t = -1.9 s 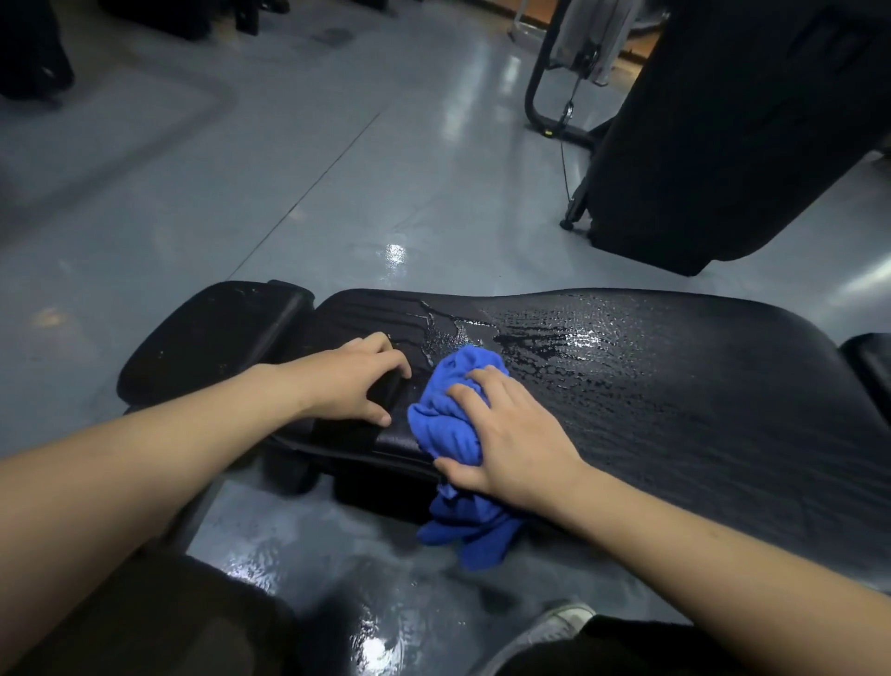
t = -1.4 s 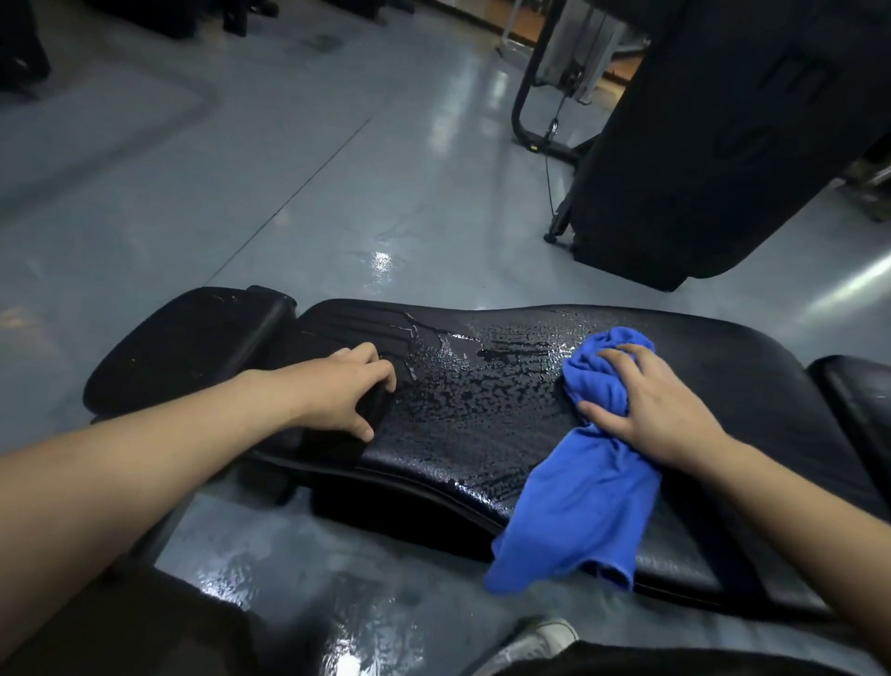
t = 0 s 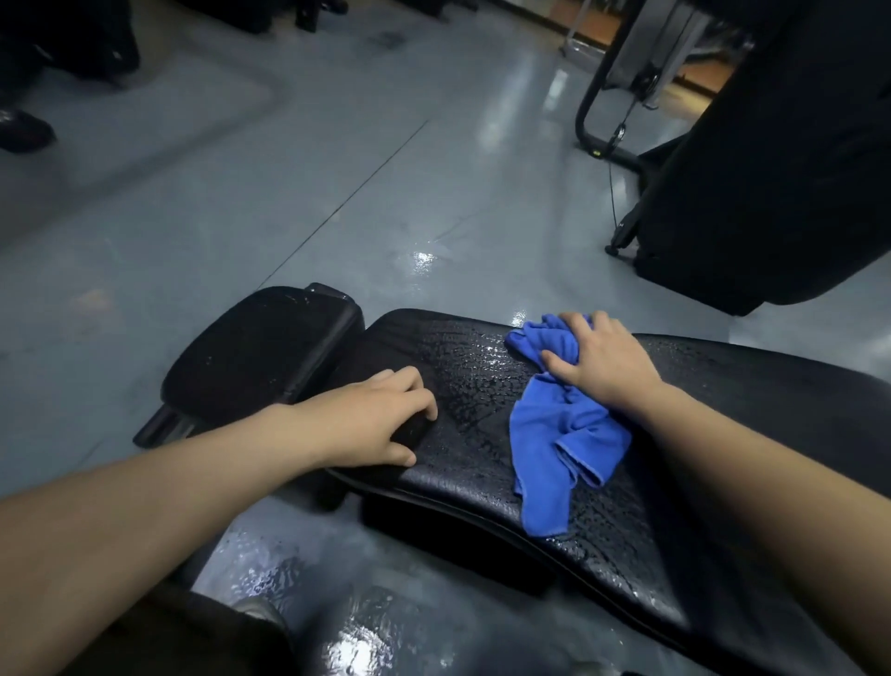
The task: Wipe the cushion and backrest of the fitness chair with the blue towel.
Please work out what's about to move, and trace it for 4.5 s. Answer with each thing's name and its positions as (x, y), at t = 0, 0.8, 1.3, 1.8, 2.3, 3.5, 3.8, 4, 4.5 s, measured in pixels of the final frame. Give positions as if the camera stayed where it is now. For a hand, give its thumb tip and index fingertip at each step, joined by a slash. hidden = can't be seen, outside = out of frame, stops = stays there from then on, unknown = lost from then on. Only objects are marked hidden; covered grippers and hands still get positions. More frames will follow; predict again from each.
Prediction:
blue towel: (560, 418) (458, 410) (494, 499) (366, 441) (332, 455) (379, 443) (368, 400) (373, 394) (407, 450)
left hand: (423, 458)/(439, 414) (390, 461)/(409, 420) (339, 457)/(339, 425) (317, 434)/(317, 398) (276, 413)/(286, 370) (275, 384)/(288, 371) (277, 383)/(289, 371) (277, 383)/(290, 371) (385, 367)/(380, 334)
right hand: (547, 356)/(567, 325) (393, 370)/(399, 333) (495, 553)/(489, 469) (376, 499)/(373, 426) (298, 418)/(314, 378) (343, 413)/(339, 371) (367, 335)/(378, 303) (371, 344)/(381, 307) (403, 467)/(396, 393)

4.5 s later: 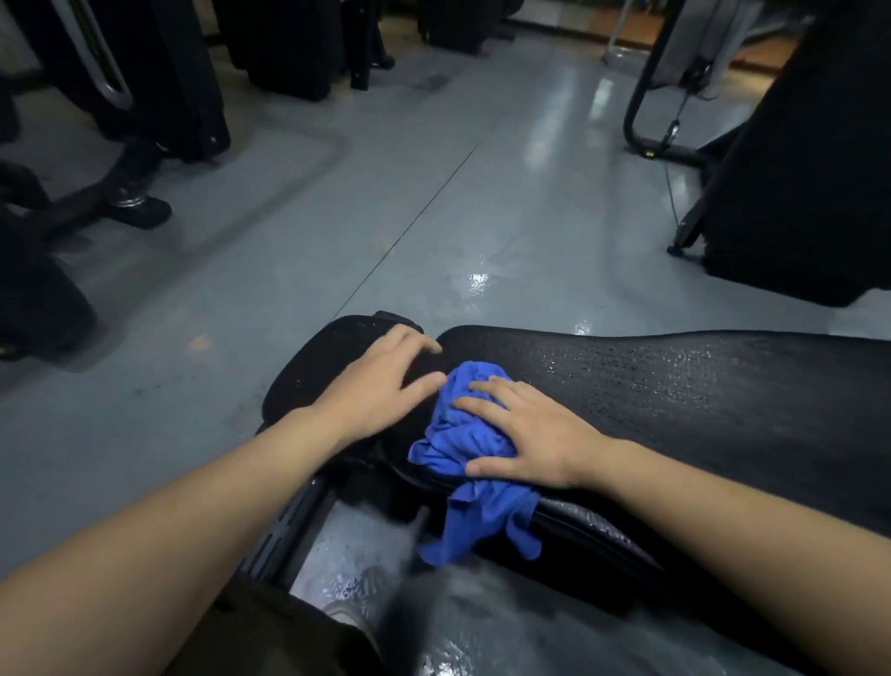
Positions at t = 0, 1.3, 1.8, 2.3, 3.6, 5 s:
blue towel: (471, 453) (428, 457) (360, 432) (368, 409) (345, 438) (373, 338)
left hand: (445, 376)/(439, 348) (424, 471)/(438, 409) (378, 445)/(370, 381) (374, 425)/(379, 367) (348, 464)/(361, 402) (368, 317)/(360, 307)
right hand: (467, 467)/(457, 401) (510, 463)/(501, 404) (483, 466)/(478, 412) (471, 442)/(465, 389) (446, 374)/(452, 338) (452, 371)/(451, 339)

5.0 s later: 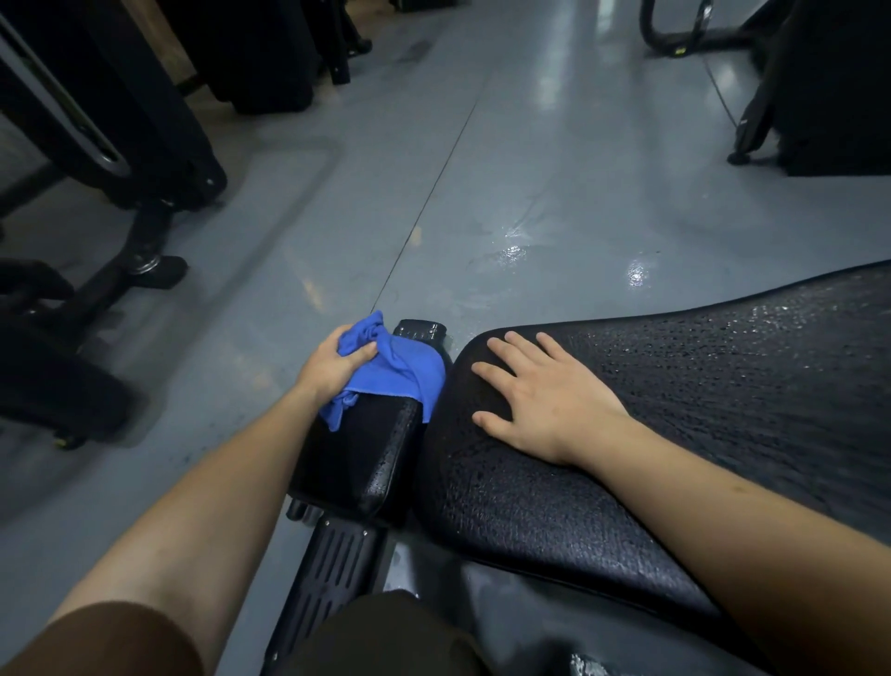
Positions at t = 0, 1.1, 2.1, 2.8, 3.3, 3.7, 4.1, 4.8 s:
blue towel: (390, 367) (375, 452) (420, 360) (414, 385) (380, 350) (317, 410) (315, 415) (335, 449)
left hand: (378, 345)/(369, 334) (375, 494)/(350, 443) (438, 372)/(428, 331) (423, 390)/(426, 350) (383, 337)/(377, 327) (303, 423)/(297, 393) (307, 412)/(303, 404) (344, 467)/(306, 460)

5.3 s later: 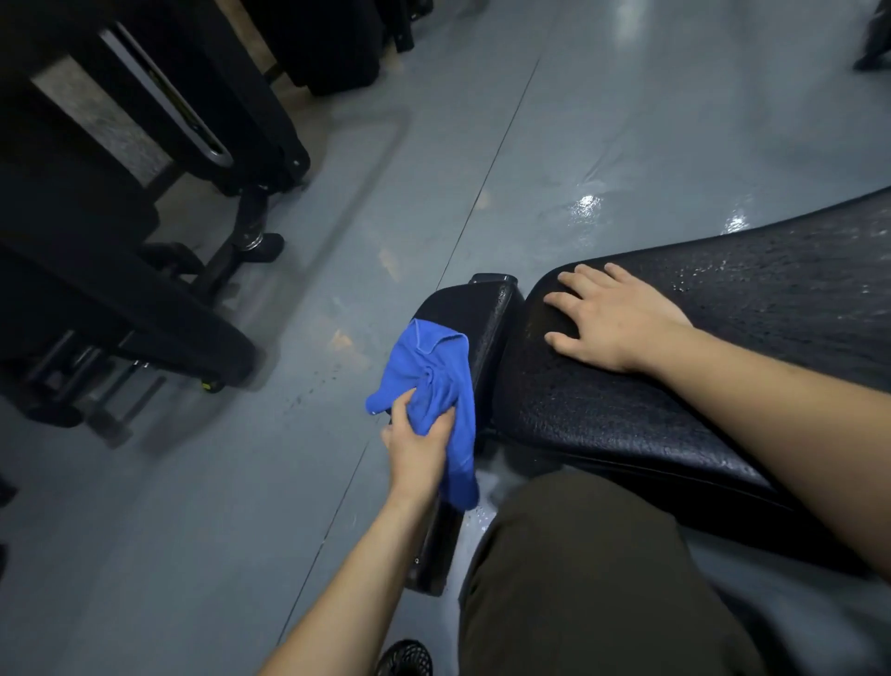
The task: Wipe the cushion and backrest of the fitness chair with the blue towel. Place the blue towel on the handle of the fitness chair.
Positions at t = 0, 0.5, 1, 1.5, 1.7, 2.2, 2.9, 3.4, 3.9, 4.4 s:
blue towel: (432, 387) (419, 371) (490, 330) (603, 351) (673, 340) (843, 175) hidden hidden hidden hidden
left hand: (453, 408)/(428, 389) (414, 373)/(417, 312) (492, 328)/(529, 240) (639, 407)/(668, 253) (718, 406)/(780, 225) (884, 178)/outside unknown
right hand: (548, 332)/(549, 290) (471, 365)/(475, 314) (581, 252)/(484, 306) (602, 330)/(576, 295) (696, 329)/(690, 285) outside unknown

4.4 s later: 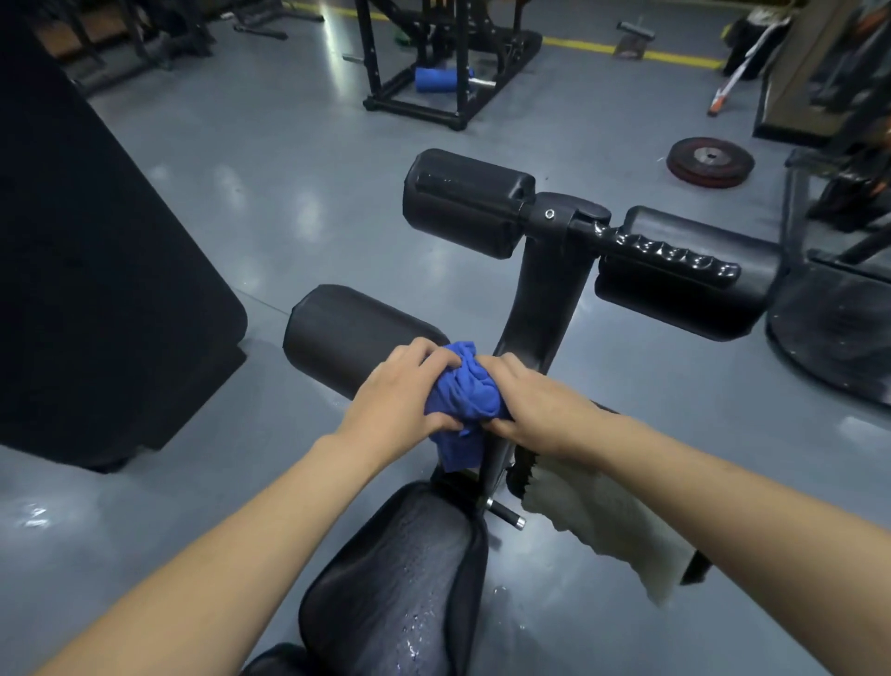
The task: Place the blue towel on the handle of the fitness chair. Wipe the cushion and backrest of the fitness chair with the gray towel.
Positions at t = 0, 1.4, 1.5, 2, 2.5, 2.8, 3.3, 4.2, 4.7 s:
gray towel with zigzag edges: (613, 518) (627, 506) (633, 509) (528, 607) outside outside (408, 641) (394, 667) outside
left hand: (464, 424)/(457, 366) (611, 439)/(599, 426) (609, 441)/(597, 434) (438, 598)/(435, 598) outside outside (359, 611)/(358, 599) outside outside
right hand: (481, 417)/(471, 354) (695, 473)/(703, 460) (704, 474)/(717, 472) (597, 596)/(606, 610) outside outside (441, 589)/(438, 577) (389, 673)/(366, 624) (386, 674)/(359, 634)

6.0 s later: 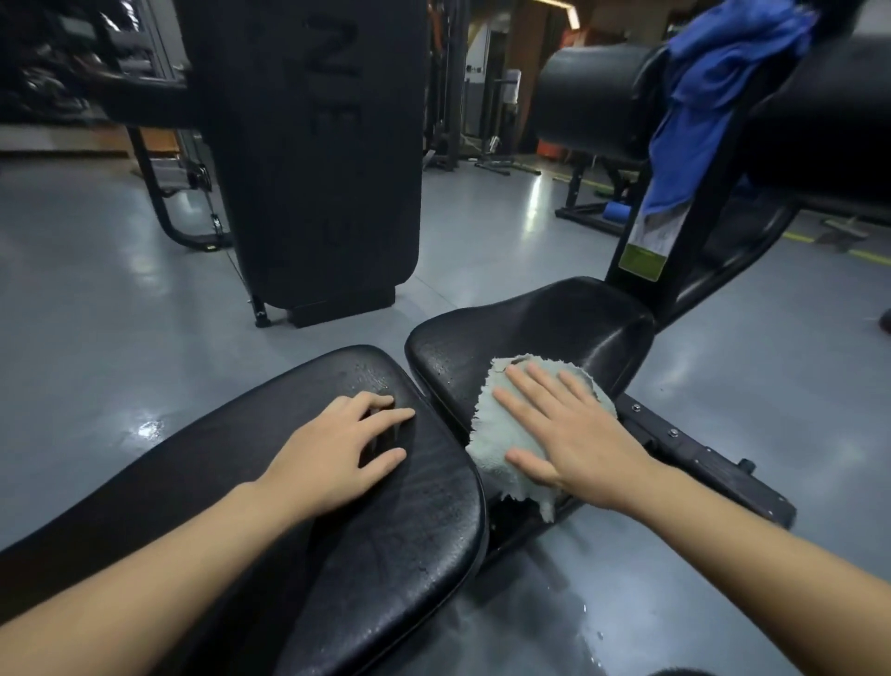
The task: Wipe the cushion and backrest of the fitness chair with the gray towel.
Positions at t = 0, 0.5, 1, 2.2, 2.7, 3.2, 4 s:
gray towel with zigzag edges: (529, 425) (471, 377) (474, 384) (471, 360) (524, 429) (583, 365) (550, 416)
right hand: (506, 449)/(502, 393) (418, 365)/(417, 327) (427, 384)/(426, 343) (422, 378)/(417, 346) (497, 460)/(490, 406) (591, 353)/(578, 325) (533, 410)/(573, 364)

